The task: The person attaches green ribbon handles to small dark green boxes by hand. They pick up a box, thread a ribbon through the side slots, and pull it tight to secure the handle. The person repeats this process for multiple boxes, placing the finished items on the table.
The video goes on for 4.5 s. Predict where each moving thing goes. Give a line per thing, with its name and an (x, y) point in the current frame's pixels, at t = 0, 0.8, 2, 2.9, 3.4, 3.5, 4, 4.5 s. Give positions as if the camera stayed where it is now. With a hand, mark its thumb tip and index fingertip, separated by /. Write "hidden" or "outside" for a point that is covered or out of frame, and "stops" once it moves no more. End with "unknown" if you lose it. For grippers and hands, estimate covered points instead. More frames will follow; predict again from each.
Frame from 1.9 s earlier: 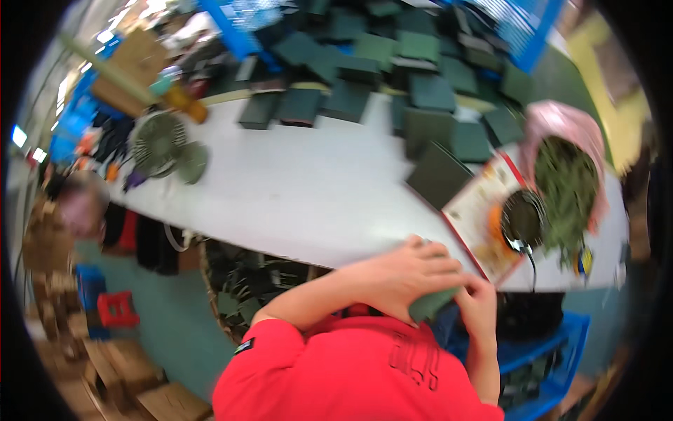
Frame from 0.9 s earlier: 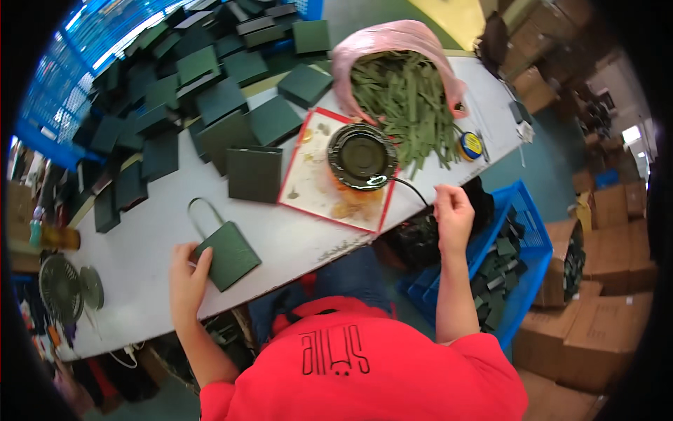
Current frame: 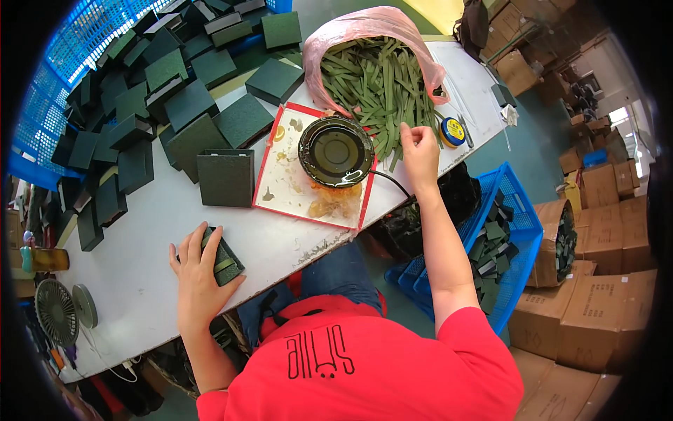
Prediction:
small dark green box: (219, 256) (223, 256) (228, 255) (260, 271) (269, 279) (271, 279) (259, 277) (248, 276)
green ribbon: (222, 264) (225, 267) (230, 266) (256, 287) (268, 294) (272, 294) (256, 294) (241, 294)
green ribbon: hidden (410, 213) (361, 204) (289, 280) (298, 285) (300, 283) (307, 273) (323, 257)
left hand: (236, 280)/(218, 231) (238, 280)/(222, 231) (240, 281)/(225, 232) (274, 299)/(258, 229) (275, 296)/(276, 241) (276, 294)/(280, 241) unknown
right hand: (405, 130)/(410, 131) (406, 208)/(405, 208) (355, 186)/(357, 196) (289, 284)/(299, 286) (291, 291)/(305, 295) (293, 289)/(304, 294) (309, 298)/(297, 298) (375, 220)/(358, 211)

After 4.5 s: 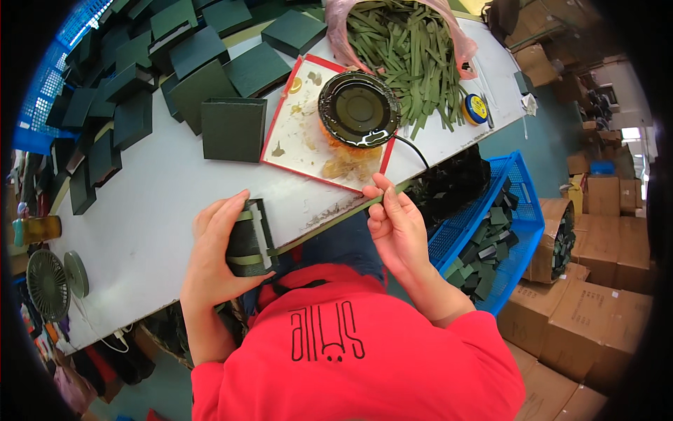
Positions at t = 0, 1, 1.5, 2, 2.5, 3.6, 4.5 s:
small dark green box: (250, 239) (268, 234) (267, 234) (275, 251) (279, 257) (280, 261) (140, 255)
green ribbon: (242, 259) (261, 253) (259, 252) (257, 271) (261, 277) (265, 284) hidden
green ribbon: (334, 222) (349, 211) (350, 214) (335, 266) (336, 276) (314, 269) (153, 192)
left hand: (261, 270)/(246, 198) (275, 264)/(268, 195) (274, 264)/(268, 195) (290, 280)/(284, 203) (288, 277)/(292, 213) (289, 279)/(294, 217) (169, 221)/(136, 188)
right hand: (394, 187)/(374, 176) (376, 152)/(366, 162) (376, 152)/(370, 166) (317, 228)/(320, 235) (306, 229)/(317, 238) (301, 232)/(314, 245) (437, 125)/(438, 128)

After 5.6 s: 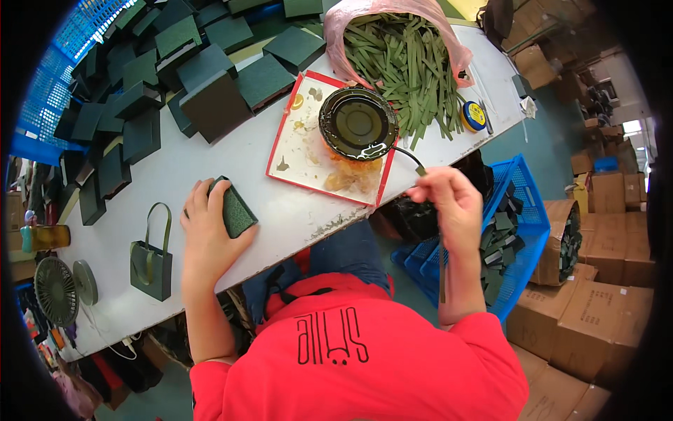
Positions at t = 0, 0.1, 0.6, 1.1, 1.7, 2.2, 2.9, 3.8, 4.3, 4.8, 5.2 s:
small dark green box: (233, 208) (237, 207) (238, 208) (237, 209) (239, 212) (274, 238) (286, 245) (264, 245) (255, 248) (269, 244) (270, 244)
green ribbon: (441, 237) (415, 231) (384, 189) (381, 184) (378, 193) (304, 253) (312, 254) (330, 235) (336, 228) (348, 229) (346, 226)
left hand: (241, 231)/(223, 183) (250, 228)/(227, 183) (251, 228)/(228, 184) (251, 228)/(228, 185) (256, 236)/(228, 181) (289, 269)/(278, 191) (293, 268)/(294, 204) (276, 278)/(263, 206) (266, 279)/(251, 212) (278, 275)/(270, 207) (278, 276)/(270, 208)
right hand: (429, 180)/(423, 180) (404, 175)/(401, 166) (382, 166)/(379, 170) (378, 159)/(377, 168) (380, 173)/(381, 183) (307, 255)/(315, 258) (303, 258)/(314, 267) (376, 207)/(361, 196) (390, 183)/(379, 176) (381, 166)/(375, 172) (374, 159)/(375, 173)

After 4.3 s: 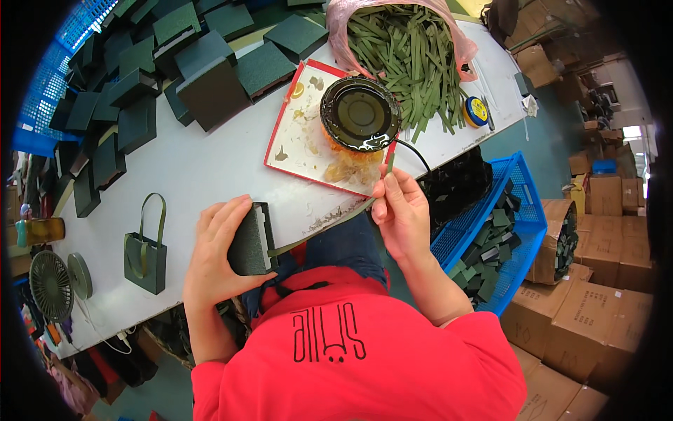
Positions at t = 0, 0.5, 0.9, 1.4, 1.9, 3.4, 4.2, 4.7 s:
small dark green box: (252, 240) (267, 236) (267, 237) (267, 236) (280, 248) (284, 252) (203, 215) (203, 208)
green ribbon: (336, 221) (348, 222) (346, 219) (348, 229) (331, 270) (320, 264) (231, 151) (171, 186)
left hand: (262, 272)/(249, 203) (275, 268)/(268, 198) (275, 269)/(268, 199) (276, 268)/(267, 200) (290, 278)/(285, 201) (289, 276)/(294, 210) (214, 223)/(189, 189) (182, 219)/(171, 232)
right hand: (393, 176)/(382, 168) (384, 158)/(377, 164) (377, 151)/(377, 165) (378, 166)/(381, 177) (309, 225)/(317, 232) (308, 223)/(315, 228) (435, 153)/(434, 155) (449, 129)/(455, 136)

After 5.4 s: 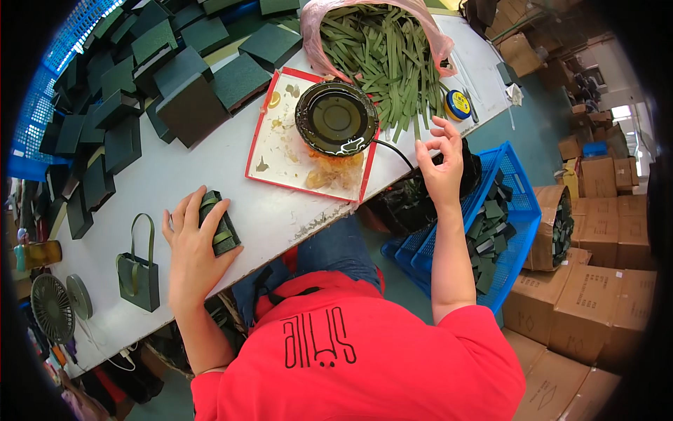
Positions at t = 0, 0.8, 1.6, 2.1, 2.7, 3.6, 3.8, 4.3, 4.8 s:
small dark green box: (219, 224) (219, 225) (220, 226) (220, 227) (217, 227) (253, 245) (253, 247) (258, 247) (256, 241)
green ribbon: (220, 237) (221, 238) (223, 239) (223, 240) (221, 241) (246, 262) (247, 265) (256, 266) (256, 261)
green ribbon: (417, 128) (376, 180) (368, 175) (364, 171) (362, 175) (276, 257) (276, 259) (285, 256) (284, 252)
left hand: (231, 253)/(223, 206) (233, 254)/(224, 206) (235, 254)/(225, 206) (235, 255)/(225, 207) (236, 255)/(220, 201) (269, 276)/(250, 194) (270, 278)/(254, 197) (269, 271)/(262, 203) (272, 265)/(257, 199)
right hand: (421, 142)/(427, 148) (376, 170)/(376, 165) (371, 160)/(366, 167) (362, 153)/(360, 163) (365, 168)/(367, 178) (278, 260)/(292, 264) (278, 263)/(293, 268) (282, 260)/(294, 268) (276, 244)/(287, 258)

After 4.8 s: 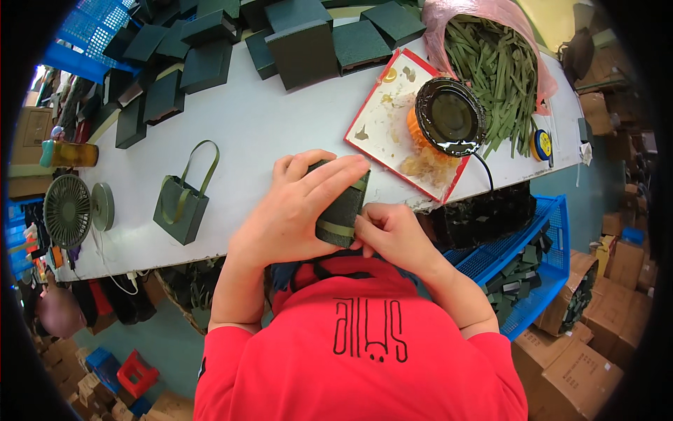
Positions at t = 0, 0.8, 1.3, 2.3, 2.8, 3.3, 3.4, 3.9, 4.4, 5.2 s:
small dark green box: (341, 206) (328, 203) (305, 200) (334, 205) (342, 216) (349, 230) (349, 231) (346, 230) (341, 229) (341, 225)
green ribbon: (333, 226) (315, 225) (291, 220) (322, 223) (328, 236) (334, 249) (334, 250) (332, 249) (325, 249) (325, 243)
green ribbon: (359, 226) (398, 216) (403, 208) (413, 218) (406, 251) (400, 269) (401, 270) (386, 256) (381, 237) (381, 237)
left hand: (343, 236)/(361, 164) (336, 240)/(338, 155) (311, 239)/(303, 153) (329, 241)/(348, 163) (344, 253)/(359, 167) (341, 262)/(373, 183) (340, 260)/(375, 186) (338, 255)/(372, 191) (330, 258)/(363, 189) (342, 262)/(362, 180)
right hand: (353, 216)/(356, 233) (432, 207)/(416, 188) (468, 194)/(459, 184) (453, 158)/(441, 168) (412, 207)/(405, 217) (379, 217)/(383, 232) (377, 217)/(384, 233) (379, 212)/(379, 223) (394, 213)/(394, 207) (405, 195)/(393, 184)

